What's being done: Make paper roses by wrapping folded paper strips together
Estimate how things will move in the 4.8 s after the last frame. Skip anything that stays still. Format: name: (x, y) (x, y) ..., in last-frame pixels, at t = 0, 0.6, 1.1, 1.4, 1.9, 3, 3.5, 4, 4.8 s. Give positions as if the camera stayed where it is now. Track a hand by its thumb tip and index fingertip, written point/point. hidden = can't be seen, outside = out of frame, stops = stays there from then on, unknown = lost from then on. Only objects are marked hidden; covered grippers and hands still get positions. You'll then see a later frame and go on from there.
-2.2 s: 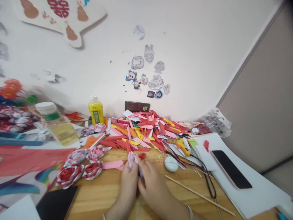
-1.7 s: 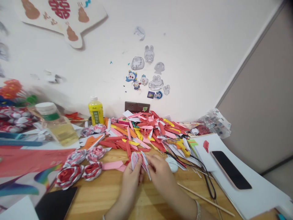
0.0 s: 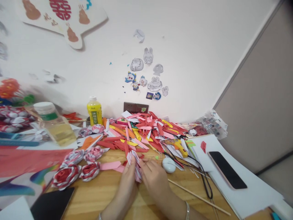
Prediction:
bundle of pink and white folded paper strips: (136, 167) (143, 172) (148, 177) (150, 169) (150, 166) (151, 174) (155, 175) stops
left hand: (137, 156)/(140, 157) (147, 160)/(147, 169) (151, 164)/(156, 176) (150, 163)/(155, 172) (150, 166)/(151, 175) unknown
right hand: (142, 168)/(137, 161) (144, 162)/(141, 163) (147, 158)/(144, 167) (150, 153)/(144, 161) (151, 151)/(148, 159) (151, 154)/(148, 166) (225, 153)/(219, 150) (238, 167)/(233, 158) (232, 179)/(230, 161)

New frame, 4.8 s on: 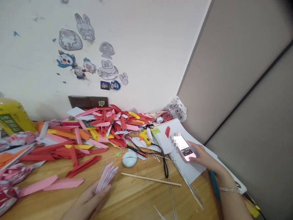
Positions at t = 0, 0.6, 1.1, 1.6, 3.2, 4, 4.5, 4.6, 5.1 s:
right hand: (188, 155)/(187, 141) (185, 145)/(181, 140) (186, 145)/(180, 142) (188, 145)/(183, 142) (188, 144)/(185, 138) (182, 146)/(177, 143) (190, 148)/(189, 138) (189, 152)/(189, 139) (190, 149)/(190, 139)

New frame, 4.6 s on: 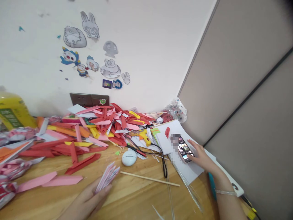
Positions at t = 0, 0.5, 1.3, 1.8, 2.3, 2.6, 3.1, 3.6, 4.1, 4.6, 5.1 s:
right hand: (188, 153)/(188, 140) (189, 150)/(189, 140) (189, 153)/(188, 142) (187, 147)/(185, 140) (191, 148)/(189, 140) (192, 150)/(190, 141) (191, 153)/(189, 142) (188, 149)/(186, 142) (181, 151)/(182, 141) (184, 148)/(185, 141) (183, 147)/(184, 140)

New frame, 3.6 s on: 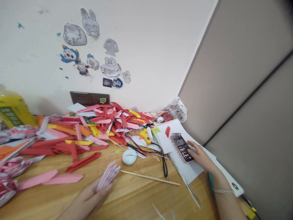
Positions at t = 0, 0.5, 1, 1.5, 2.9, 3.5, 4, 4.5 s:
bundle of pink and white folded paper strips: (108, 177) (108, 178) (108, 178) (108, 178) (108, 178) (108, 175) (105, 174) (105, 171)
smartphone in a pink case: (184, 148) (182, 147) (183, 147) (183, 147) (180, 146) (178, 145) (180, 146) (181, 147)
right hand: (188, 149)/(186, 142) (181, 151)/(183, 141) (184, 147)/(185, 140) (183, 147)/(184, 140) (179, 152)/(181, 139) (172, 142)/(176, 134) stops

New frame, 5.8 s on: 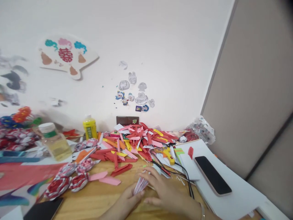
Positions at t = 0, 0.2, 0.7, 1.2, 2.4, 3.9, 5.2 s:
bundle of pink and white folded paper strips: (141, 185) (142, 187) (142, 194) (144, 197) (141, 187) (143, 195) (142, 190)
left hand: (147, 191)/(153, 185) (147, 192)/(153, 190) (145, 198)/(144, 198) (146, 187)/(145, 204) (139, 182)/(141, 191) (144, 185)/(149, 193) (146, 197)/(152, 190)
right hand: (144, 204)/(139, 176) (144, 191)/(139, 178) (139, 197)/(144, 193) (144, 188)/(142, 182) (148, 179)/(144, 177) (146, 181)/(147, 187) (143, 187)/(149, 193)

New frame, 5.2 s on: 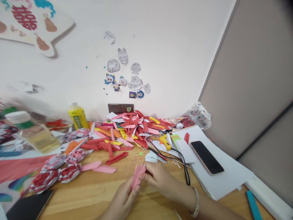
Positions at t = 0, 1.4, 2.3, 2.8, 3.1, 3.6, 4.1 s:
bundle of pink and white folded paper strips: (137, 177) (139, 177) (142, 182) (142, 183) (142, 182) (142, 187) (144, 182)
left hand: (141, 183)/(148, 175) (145, 183)/(146, 194) (140, 186)/(142, 191) (142, 185)/(144, 187) (140, 185)/(137, 189) (142, 187)/(141, 197) (144, 188)/(146, 194)
right hand: (138, 174)/(144, 179) (140, 176)/(142, 178) (142, 172)/(143, 177) (145, 172)/(149, 176) (145, 169)/(148, 175) (142, 176)/(151, 184) (137, 184)/(142, 180)

